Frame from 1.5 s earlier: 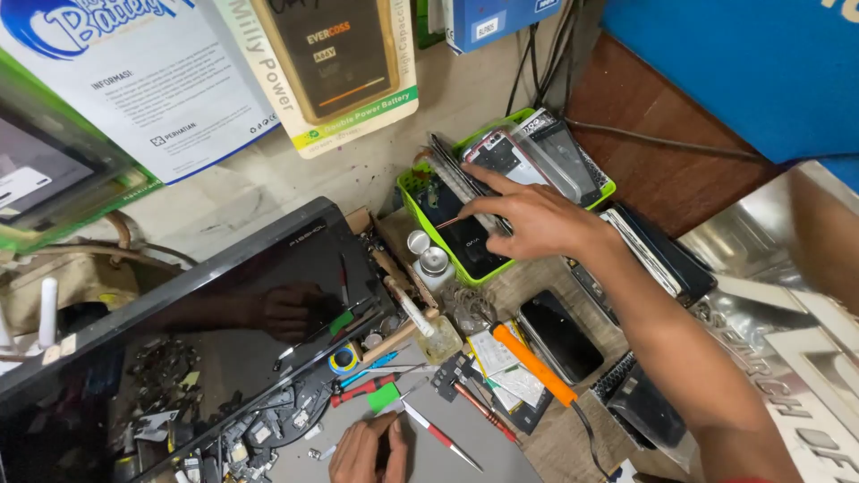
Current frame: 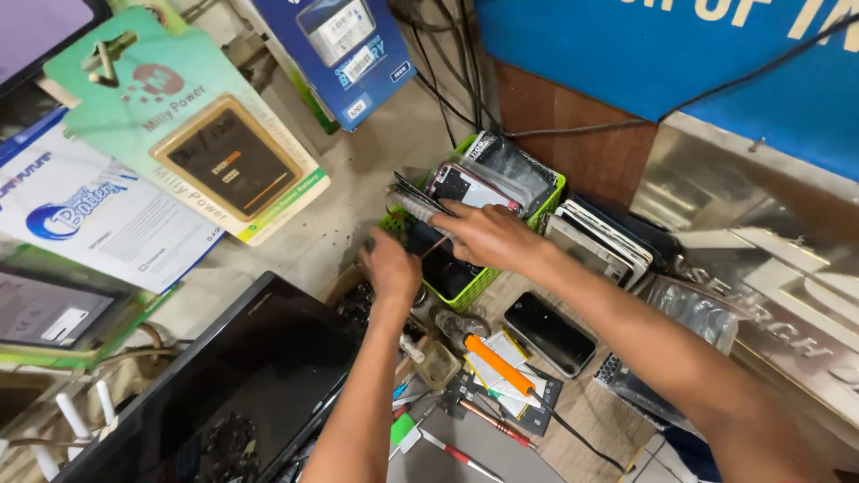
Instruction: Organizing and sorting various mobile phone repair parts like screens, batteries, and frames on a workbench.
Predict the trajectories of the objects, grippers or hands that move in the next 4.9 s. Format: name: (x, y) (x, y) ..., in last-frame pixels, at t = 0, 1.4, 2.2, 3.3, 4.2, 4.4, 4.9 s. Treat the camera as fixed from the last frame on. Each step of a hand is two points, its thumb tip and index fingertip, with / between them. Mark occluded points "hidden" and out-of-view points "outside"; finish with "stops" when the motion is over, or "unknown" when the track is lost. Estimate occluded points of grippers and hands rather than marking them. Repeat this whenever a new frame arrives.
small circuit board with orange flex cable: (396, 219) (408, 214) (411, 208) (412, 223) hidden hidden (431, 180)
left hand: (407, 256)/(372, 232) (405, 236)/(412, 228) (425, 247)/(429, 230) (394, 235)/(397, 212) (449, 277)/(459, 265) (444, 284)/(467, 262) (456, 283)/(468, 263)
right hand: (463, 241)/(430, 222) (443, 246)/(421, 224) (452, 239)/(390, 204) (443, 246)/(422, 228) (442, 239)/(421, 198) (447, 232)/(421, 188) (446, 230)/(422, 183)

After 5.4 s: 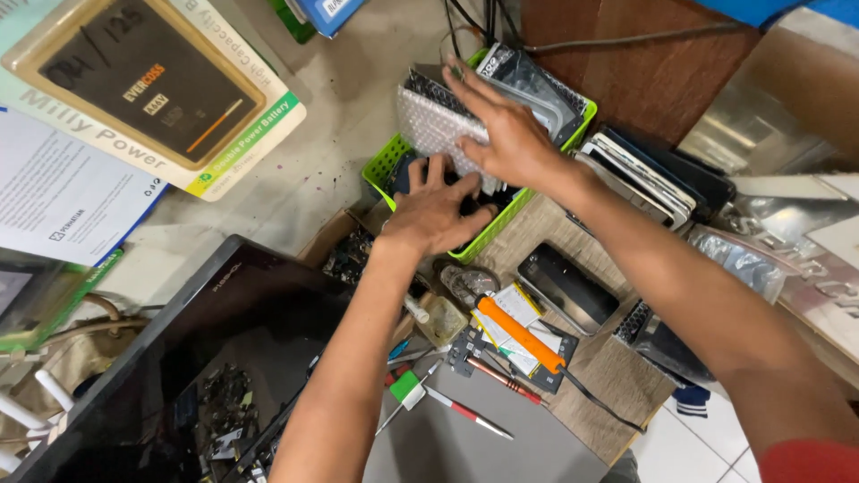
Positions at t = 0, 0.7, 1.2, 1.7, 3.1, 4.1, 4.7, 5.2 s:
bubble-wrapped screens with black packet: (440, 126) (458, 132) (455, 126) (458, 119) (467, 118) (467, 117) (474, 120) (476, 120)
small circuit board with orange flex cable: (456, 71) (472, 64) (472, 58) (480, 46) (492, 47) stops
left hand: (494, 208)/(485, 181) (488, 217)/(467, 215) (467, 240)/(475, 203) (481, 237)/(472, 183) (481, 188)/(472, 195) (432, 212)/(471, 175) (422, 211)/(451, 184) (435, 213)/(454, 189)
right hand: (465, 142)/(447, 66) (470, 136)/(462, 60) (468, 130)/(461, 55) (471, 123)/(467, 43) (480, 122)/(481, 40) (483, 118)/(485, 39) (485, 123)/(484, 41) (488, 126)/(478, 51)

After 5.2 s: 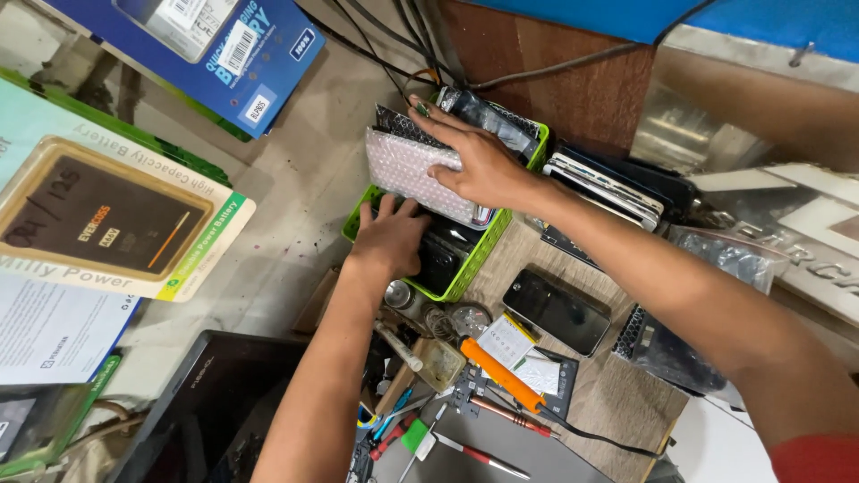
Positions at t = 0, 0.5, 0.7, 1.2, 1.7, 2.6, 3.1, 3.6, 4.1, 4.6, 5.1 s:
bubble-wrapped screens with black packet: (419, 172) (415, 170) (418, 165) (417, 166) (423, 153) (443, 197) (519, 230) (534, 210) (545, 259) (476, 196) (415, 179)
rubber-banded stack of phones: (439, 252) (439, 252) (439, 252) (439, 252) (439, 252) (433, 249) (425, 250) (420, 249) (422, 254) (424, 253) (431, 254)
small circuit board with orange flex cable: (421, 107) (418, 108) (420, 106) (419, 102) (449, 69) (467, 142) (568, 174) (605, 146) (607, 202) (517, 142) (429, 127)
left hand: (409, 259)/(425, 231) (411, 257)/(436, 226) (409, 253)/(441, 223) (416, 264)/(449, 230) (420, 266)/(449, 227) (419, 265)/(454, 225) (415, 246)/(446, 213) (405, 253)/(440, 201) (403, 256)/(443, 204) (401, 262)/(446, 206) (421, 254)/(456, 207)
right hand: (432, 174)/(405, 112) (427, 171)/(401, 113) (429, 170)/(404, 113) (433, 172)/(404, 100) (440, 148)/(433, 65) (472, 192)/(456, 145) (548, 235)/(542, 170) (563, 215)/(578, 144) (576, 266)/(589, 208) (502, 202)/(497, 138) (433, 176)/(410, 129)

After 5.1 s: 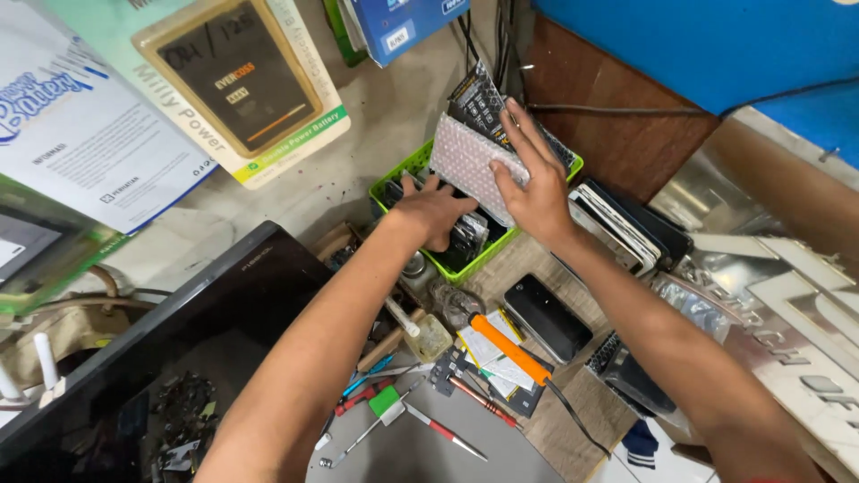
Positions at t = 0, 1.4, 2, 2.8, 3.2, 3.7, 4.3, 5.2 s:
bubble-wrapped screens with black packet: (476, 161) (457, 189) stops
clear tub of phone frames: hidden (497, 155) (490, 158) (481, 164) (490, 167) (500, 164) (492, 161) (557, 202)
small circuit board with orange flex cable: (514, 118) hidden hidden hidden (519, 172) (523, 174) (526, 168) (586, 206)
left hand: (438, 235)/(482, 204) (435, 241)/(476, 208) (442, 240)/(457, 217) (439, 246)/(465, 219) (434, 247)/(463, 221) (440, 249)/(452, 218) (445, 234)/(454, 204) (439, 227)/(450, 206)
right hand: (496, 163)/(502, 113) (533, 172)/(511, 152) (543, 183)/(526, 124) (486, 180)/(503, 127) (526, 148)/(529, 140) (536, 142)/(529, 137) (540, 148)/(532, 142) (602, 199)/(592, 194)

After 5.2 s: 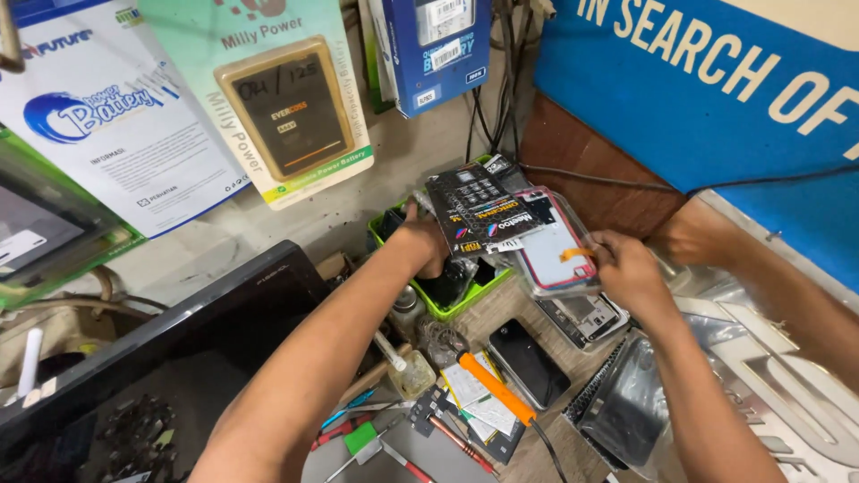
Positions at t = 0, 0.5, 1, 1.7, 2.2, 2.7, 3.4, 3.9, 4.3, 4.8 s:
rubber-banded stack of phones: (443, 268) (452, 260) (469, 252) (479, 192) (269, 445) outside outside outside outside outside
clear tub of phone frames: (553, 247) (588, 304) (611, 342) (599, 338) (579, 342) (613, 428) (702, 445) (695, 450) (683, 436) (678, 447)
small circuit board with orange flex cable: (576, 254) (628, 327) (652, 371) (618, 358) (603, 346) (644, 409) (709, 419) (702, 432) (682, 417) (669, 414)
left hand: (438, 260)/(449, 242) (429, 257)/(476, 238) (448, 255)/(493, 228) (488, 222)/(475, 160) outside outside outside outside outside outside
right hand: (591, 249)/(581, 244) (654, 320)/(634, 303) (683, 366)/(655, 335) (647, 352)/(628, 330) (625, 334)/(604, 315) (673, 404)/(647, 377) (742, 421)/(712, 396) (733, 447)/(719, 428) (714, 438)/(704, 417) (700, 433)/(688, 419)

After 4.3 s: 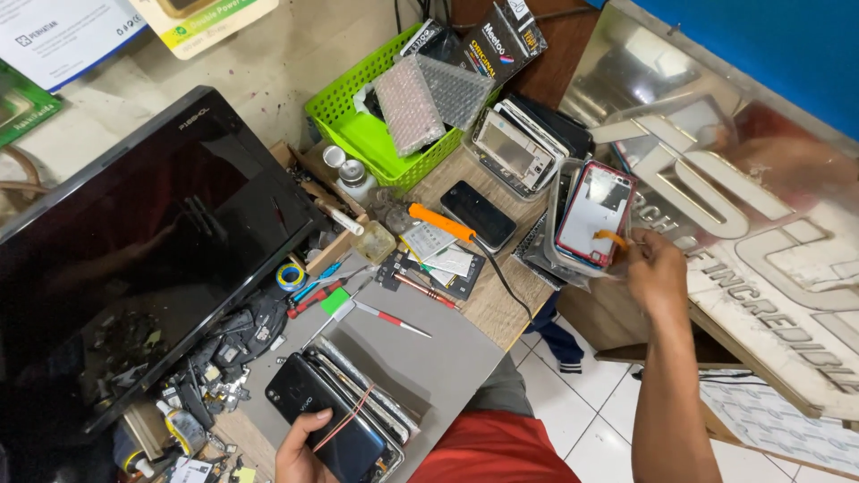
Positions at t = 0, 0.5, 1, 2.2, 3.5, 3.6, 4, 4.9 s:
bubble-wrapped screens with black packet: (424, 101) (424, 101) (424, 101) (424, 101) (406, 103) (406, 101) (446, 71) (367, 101)
clear tub of phone frames: (591, 216) (581, 216) (591, 196) stops
small circuit board with orange flex cable: (611, 237) (598, 234) (589, 240) (589, 240) (589, 240) (589, 240) (589, 240) hidden
right hand: (633, 243)/(626, 232) (619, 238)/(612, 232) (628, 216)/(628, 217) (413, 132)/(448, 66) (421, 140)/(438, 72) (420, 141)/(431, 62) (474, 95)/(454, 48) (372, 119)/(380, 84)

